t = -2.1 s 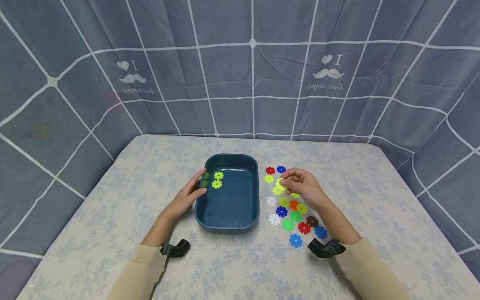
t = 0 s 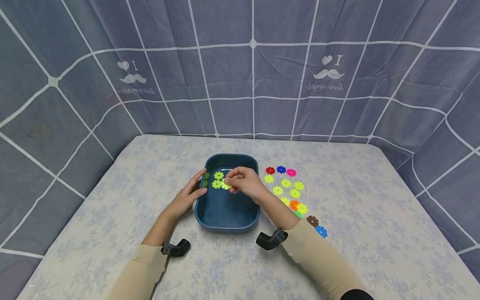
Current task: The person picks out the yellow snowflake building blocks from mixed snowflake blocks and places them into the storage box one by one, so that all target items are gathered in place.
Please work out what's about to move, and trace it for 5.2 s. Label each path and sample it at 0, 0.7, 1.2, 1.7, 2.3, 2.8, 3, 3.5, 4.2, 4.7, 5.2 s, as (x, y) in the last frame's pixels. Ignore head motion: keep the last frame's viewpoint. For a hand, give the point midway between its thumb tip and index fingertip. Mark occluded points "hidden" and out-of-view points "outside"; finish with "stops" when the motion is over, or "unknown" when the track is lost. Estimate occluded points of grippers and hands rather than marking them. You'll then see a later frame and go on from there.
yellow snowflake block: (226, 183) (214, 186) (211, 190) (213, 193) stops
right hand: (222, 180) (211, 182) (208, 186) (210, 191) (213, 191) (213, 191) (213, 192) (214, 192) (214, 188) (216, 179) (225, 175)

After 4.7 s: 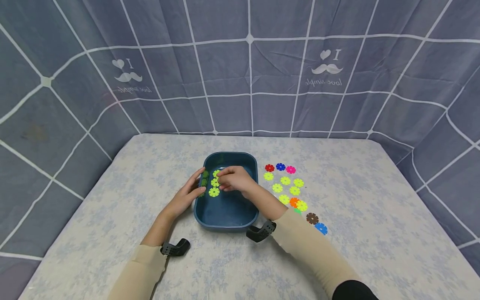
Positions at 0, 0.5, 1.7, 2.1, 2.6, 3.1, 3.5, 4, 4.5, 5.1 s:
right hand: (215, 178) (224, 174) (263, 168) (277, 166) (292, 164) (304, 169) (305, 173) (300, 178) (298, 183) (299, 182)

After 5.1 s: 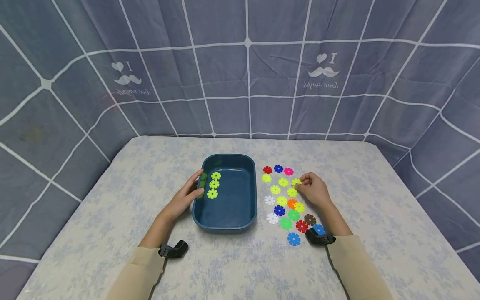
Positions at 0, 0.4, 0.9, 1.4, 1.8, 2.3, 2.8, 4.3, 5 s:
yellow snowflake block: (296, 182) (297, 183) (297, 182) (293, 181) (285, 180) (270, 182) (259, 184) (221, 194) (212, 197)
right hand: (297, 183) (298, 182) (298, 179) (292, 177) (284, 176) (269, 178) (257, 181) (218, 189) (208, 193)

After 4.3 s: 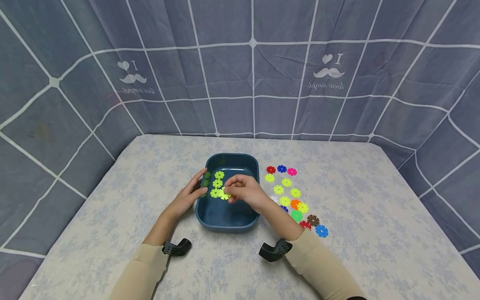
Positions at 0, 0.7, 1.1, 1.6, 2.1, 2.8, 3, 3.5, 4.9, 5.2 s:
yellow snowflake block: (224, 193) (215, 197) (215, 199) (217, 203) stops
right hand: (221, 189) (212, 192) (212, 197) (217, 202) (215, 202) (215, 201) (214, 198) (213, 188) (239, 184) (249, 186)

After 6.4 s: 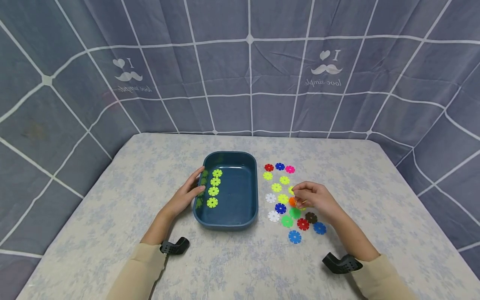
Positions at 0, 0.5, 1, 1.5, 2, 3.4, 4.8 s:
yellow snowflake block: (301, 205) (301, 205) (301, 204) (301, 204) (303, 204) (295, 199) (261, 197)
right hand: (292, 192) (300, 191) (297, 201) (298, 206) (300, 203) (293, 196) (258, 194)

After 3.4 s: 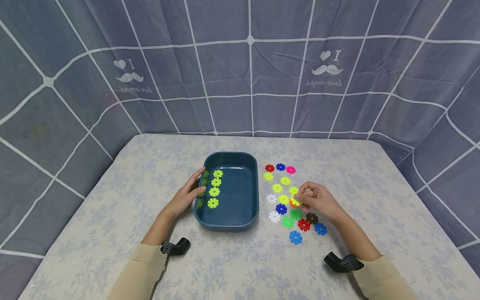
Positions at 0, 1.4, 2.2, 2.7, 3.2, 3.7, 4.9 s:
yellow snowflake block: (295, 200) (261, 198) (243, 194) (230, 196) (220, 200) (211, 209) (210, 214)
right hand: (294, 197) (259, 194) (241, 191) (227, 193) (216, 197) (206, 206) (205, 214)

